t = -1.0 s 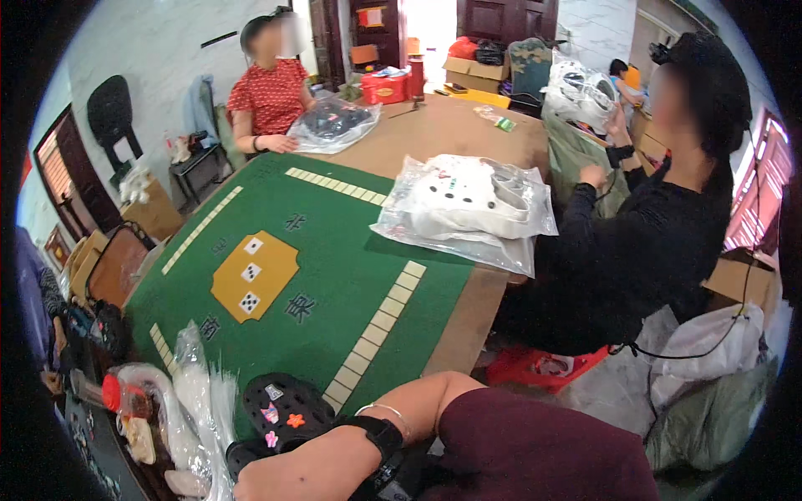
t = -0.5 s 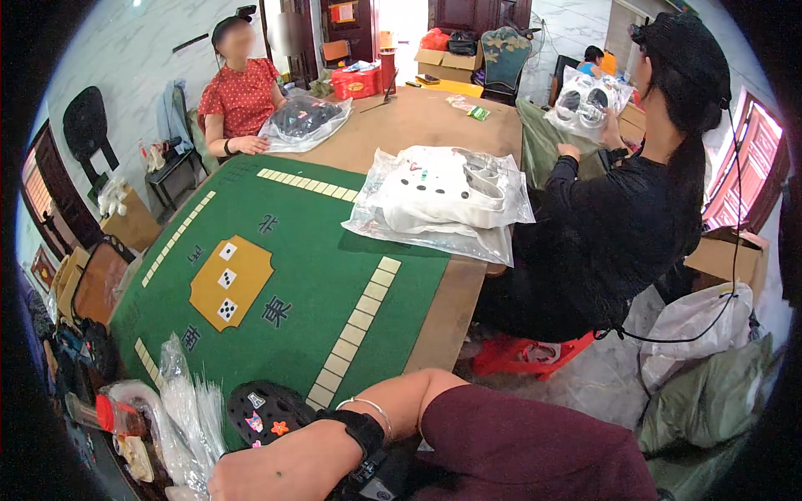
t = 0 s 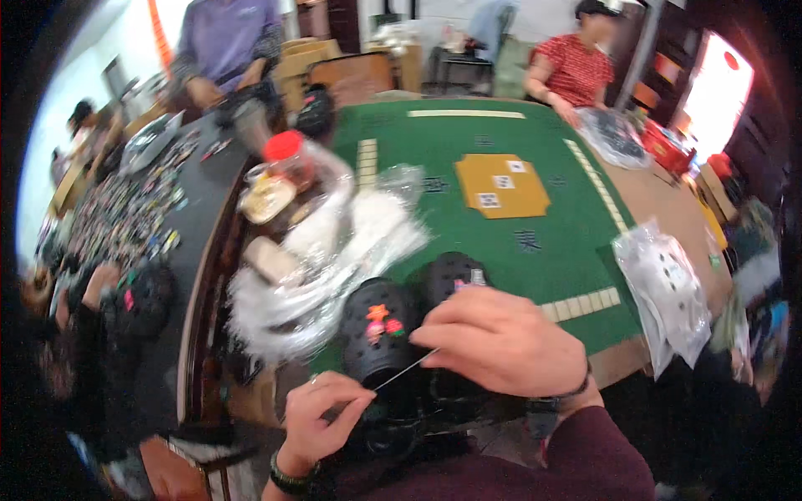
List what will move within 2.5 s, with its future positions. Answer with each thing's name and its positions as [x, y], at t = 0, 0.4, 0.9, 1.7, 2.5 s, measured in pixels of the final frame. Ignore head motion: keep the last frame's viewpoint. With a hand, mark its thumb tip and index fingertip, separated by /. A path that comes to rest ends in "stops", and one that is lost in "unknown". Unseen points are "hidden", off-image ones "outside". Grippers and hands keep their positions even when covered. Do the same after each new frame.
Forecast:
pair of black clogs with charms: [414, 336] [414, 336] [415, 356] [523, 321] [595, 201]
thin white plastic tag fastener: [405, 371] [410, 358] [385, 365] [528, 207] hidden
left hand: [363, 398]/[366, 394] [337, 389]/[342, 384] [324, 404]/[326, 396] [252, 367]/[246, 352] [277, 355]/[219, 333]
right hand: [438, 369]/[427, 341] [442, 441]/[412, 396] [436, 422]/[414, 398] [580, 332]/[559, 316] [615, 217]/[608, 200]

